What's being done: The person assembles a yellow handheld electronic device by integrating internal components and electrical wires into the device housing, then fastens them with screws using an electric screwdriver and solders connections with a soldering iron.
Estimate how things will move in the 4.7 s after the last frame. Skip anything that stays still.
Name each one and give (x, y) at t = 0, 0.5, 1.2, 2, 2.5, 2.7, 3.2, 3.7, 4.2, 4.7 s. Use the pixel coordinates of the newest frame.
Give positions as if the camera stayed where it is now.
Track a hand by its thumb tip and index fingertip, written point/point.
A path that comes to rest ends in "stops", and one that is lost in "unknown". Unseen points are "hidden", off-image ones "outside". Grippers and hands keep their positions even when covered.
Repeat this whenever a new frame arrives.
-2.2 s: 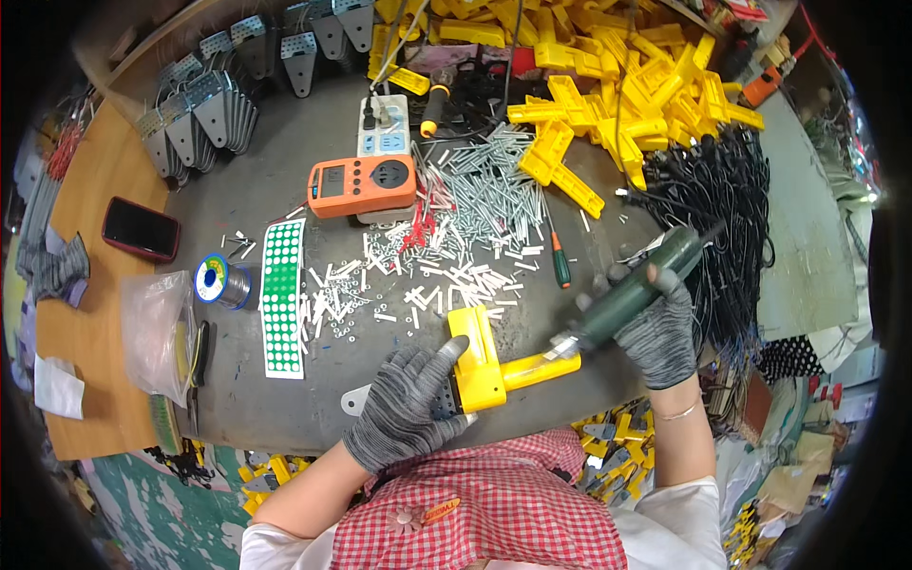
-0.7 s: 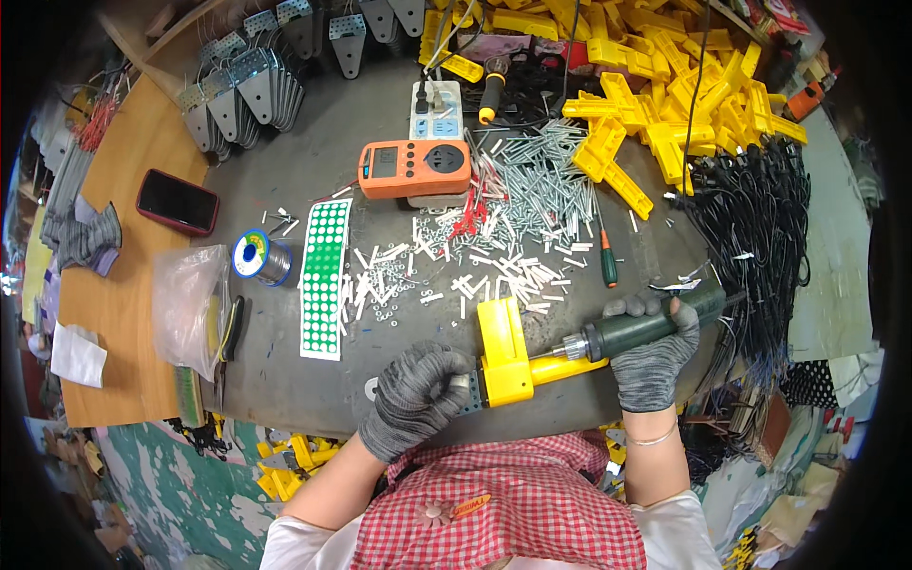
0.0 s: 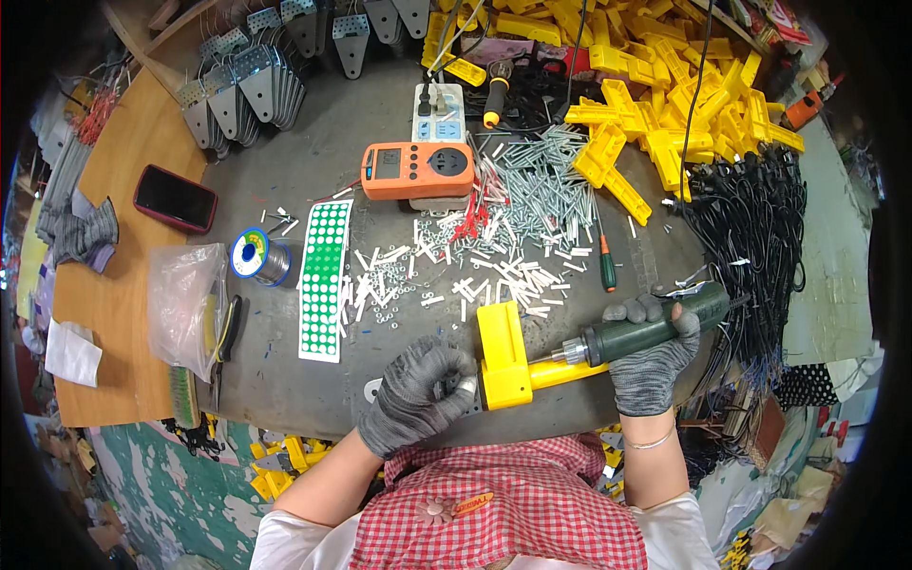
yellow device housing with metal plate: (506, 373) (508, 373) (499, 375) (496, 375) (487, 376) (486, 375) (486, 371) stops
dark green electric screwdriver: (644, 328) (646, 328) (659, 355) (652, 364) (658, 365) (654, 362) (655, 230) stops
black power cord: hidden hidden hidden hidden hidden hidden hidden hidden (705, 296) (722, 354)
left hand: (470, 383)/(465, 368) (475, 391)/(480, 382) (413, 350)/(406, 343) (465, 415)/(461, 406) (461, 416)/(454, 405) (460, 420)/(462, 404) (455, 412)/(454, 397) (453, 407)/(449, 395) (427, 398)/(422, 367) (447, 404)/(438, 368)
right hand: (680, 309)/(663, 290) (686, 307)/(666, 296) (698, 343)/(679, 320) (690, 356)/(671, 332) (675, 357)/(662, 335) (670, 353)/(654, 333) (642, 228)/(643, 218) (765, 287)/(768, 291) (700, 349)/(713, 333) (744, 352)/(749, 348)

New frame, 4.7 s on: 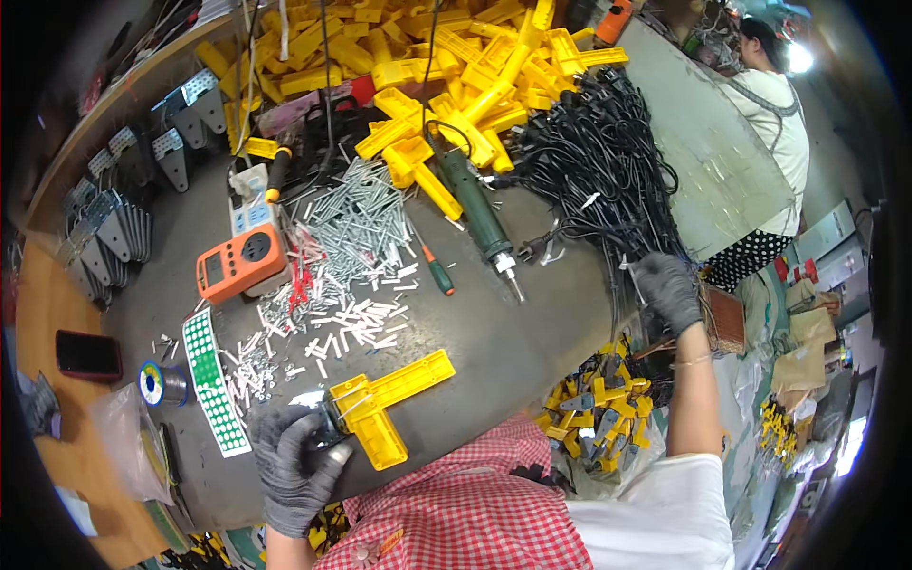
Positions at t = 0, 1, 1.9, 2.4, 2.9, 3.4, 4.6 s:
yellow device housing with metal plate: (363, 406) (358, 402) (358, 402) (352, 411) (367, 435) stops
black power cord: (616, 285) (669, 182) (560, 307) (519, 300) (504, 317) (493, 306) (491, 310)
left hand: (344, 453)/(315, 427) (610, 307)/(610, 291) (494, 369)/(501, 375) (370, 426)/(328, 388) (310, 379)/(301, 357) (331, 388)/(326, 372) (361, 412)/(351, 389)
right hand: (639, 272)/(643, 266) (716, 148)/(708, 144) (547, 376)/(544, 367) (377, 331)/(381, 327) (372, 409)/(383, 399) (351, 368)/(351, 370) (365, 400)/(353, 381)

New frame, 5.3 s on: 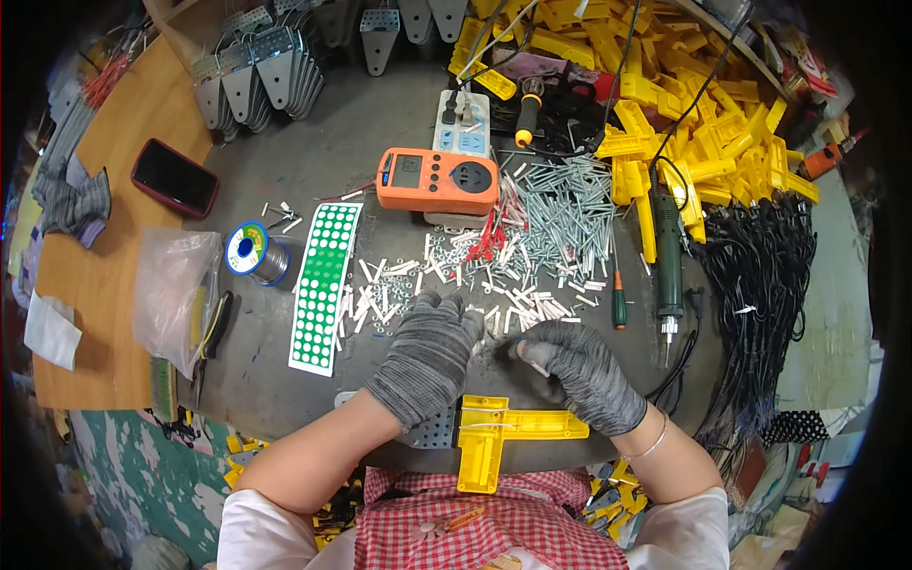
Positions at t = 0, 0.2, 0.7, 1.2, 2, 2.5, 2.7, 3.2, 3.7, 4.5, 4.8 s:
yellow device housing with metal plate: (483, 426) (483, 426) (483, 426) (483, 426) (483, 426) (483, 426) (483, 426) (486, 423) (490, 402) (481, 400) (481, 400)
left hand: (471, 345)/(468, 323) (481, 350)/(481, 333) (498, 371)/(502, 347) (496, 394)/(505, 369) (510, 388)/(524, 359) (508, 384)/(511, 361) (506, 393)/(510, 370) (480, 451)/(481, 430) (497, 420)/(486, 377) (474, 316)/(467, 300) (452, 292)/(444, 277)
right hand: (525, 348)/(515, 359) (513, 352)/(506, 355) (521, 366)/(511, 366) (521, 380)/(517, 382) (537, 380)/(533, 363) (520, 392)/(519, 376) (523, 399)/(515, 381) (523, 389)/(518, 378) (528, 348)/(518, 337) (509, 294)/(495, 303) (503, 311)/(501, 305)

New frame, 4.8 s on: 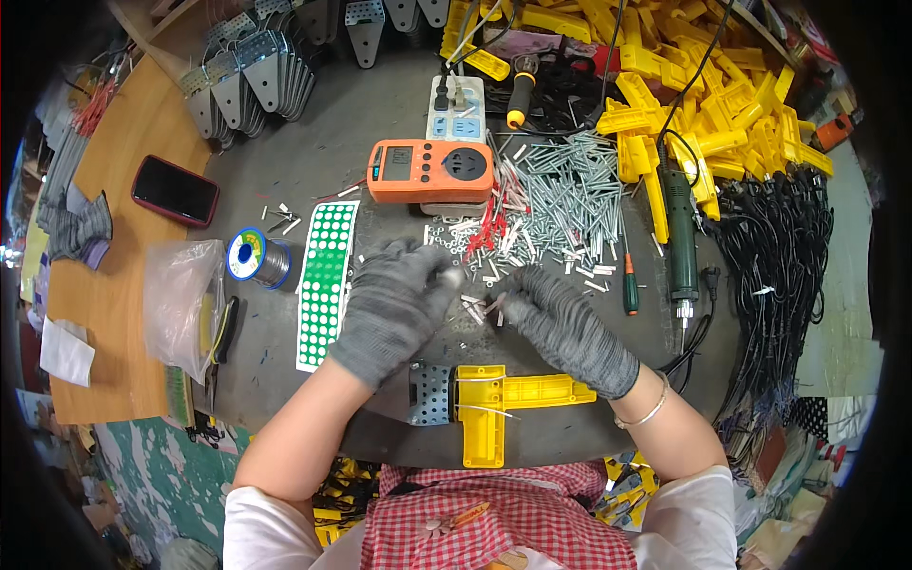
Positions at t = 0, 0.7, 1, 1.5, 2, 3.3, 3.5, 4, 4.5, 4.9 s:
black power cord: (687, 353) (681, 361) (684, 363) (687, 364) (683, 362) (675, 369) (675, 369) (686, 359) (681, 355) (684, 351)
small indicator light with red leads: hidden (509, 295) (453, 298) hidden hidden hidden hidden hidden hidden hidden
left hand: (453, 284)/(444, 270) (488, 327)/(485, 320) (451, 333)/(458, 328) (475, 415)/(476, 382) (484, 379)/(479, 370) (485, 389)/(478, 374) (483, 385)/(475, 369) (480, 391)/(473, 378) (474, 396)/(472, 382) (472, 409)/(474, 382)
right hand: (505, 303)/(504, 296) (506, 316)/(503, 310) (503, 358)/(509, 341) (500, 363)/(497, 348) (506, 362)/(496, 351) (505, 393)/(498, 367) (507, 394)/(505, 366) (507, 387)/(488, 362) (498, 390)/(479, 362) (505, 372)/(494, 352)

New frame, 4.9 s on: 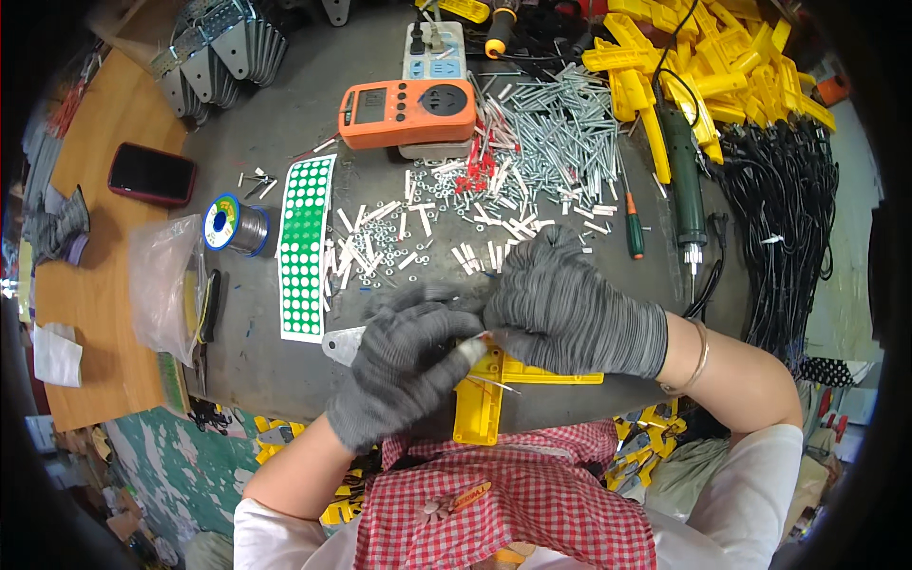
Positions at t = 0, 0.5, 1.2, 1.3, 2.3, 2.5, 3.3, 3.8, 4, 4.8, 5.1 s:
black power cord: (701, 299) (687, 318) (692, 329) stops
left hand: (472, 367)/(472, 336) (466, 400)/(488, 383) (492, 391)/(499, 370) (492, 381)/(495, 372) (502, 394)/(503, 373) (496, 391)/(497, 374) (485, 389)/(484, 363) (492, 397)/(491, 369) (492, 402)/(496, 372) (492, 395)/(490, 376) (486, 393)/(485, 373)
right hand: (507, 325)/(494, 303) (536, 353)/(525, 333) (537, 372)/(521, 344) (536, 376)/(527, 354) (538, 388)/(526, 364) (535, 382)/(520, 355) (521, 380)/(524, 365) (534, 377)/(532, 367) (534, 384)/(532, 361) (521, 384)/(514, 367) (515, 392)/(515, 355)

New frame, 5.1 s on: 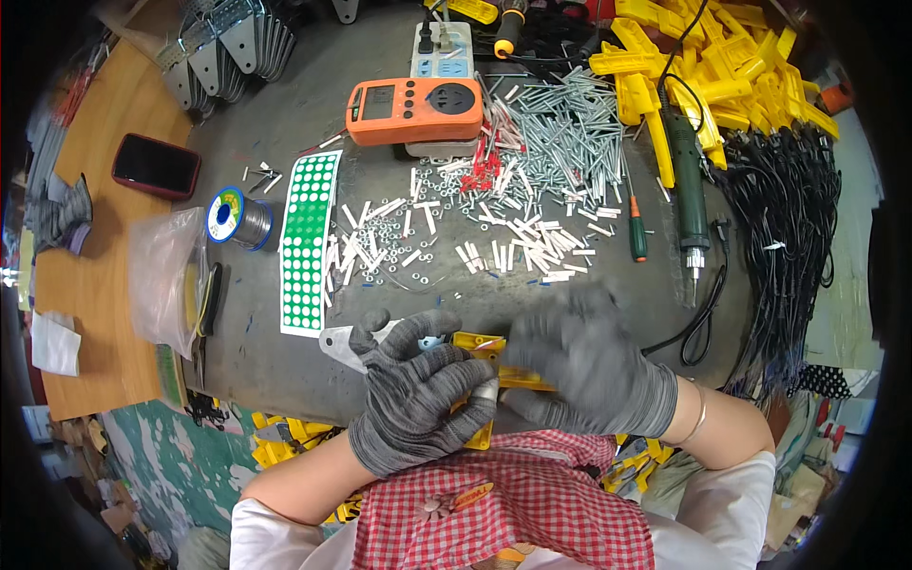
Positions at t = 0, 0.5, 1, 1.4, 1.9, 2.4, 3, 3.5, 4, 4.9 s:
black power cord: (695, 332) (694, 328) (697, 332) (705, 315) stops
soldering iron with black and yellow handle: (509, 28) (509, 28) (509, 28) (509, 28) (541, 68) (535, 171) (513, 184) (513, 229) (514, 229) (531, 211)
left hand: (485, 393)/(484, 374) (482, 397)/(489, 376) (478, 406)/(481, 381) (381, 297)/(375, 277) (449, 281)/(448, 262) (469, 373)/(468, 360) (472, 377)/(467, 357) (468, 411)/(474, 391) (473, 421)/(483, 395) (422, 280)/(420, 266)
right hand: (514, 393)/(515, 356) (517, 391)/(511, 364) (511, 386)/(511, 358) (549, 140)/(551, 109) (510, 56)/(499, 26) (516, 148)/(507, 177) (489, 178)/(495, 200) (493, 234)/(486, 240) (492, 232)/(489, 242) (510, 214)/(499, 228)

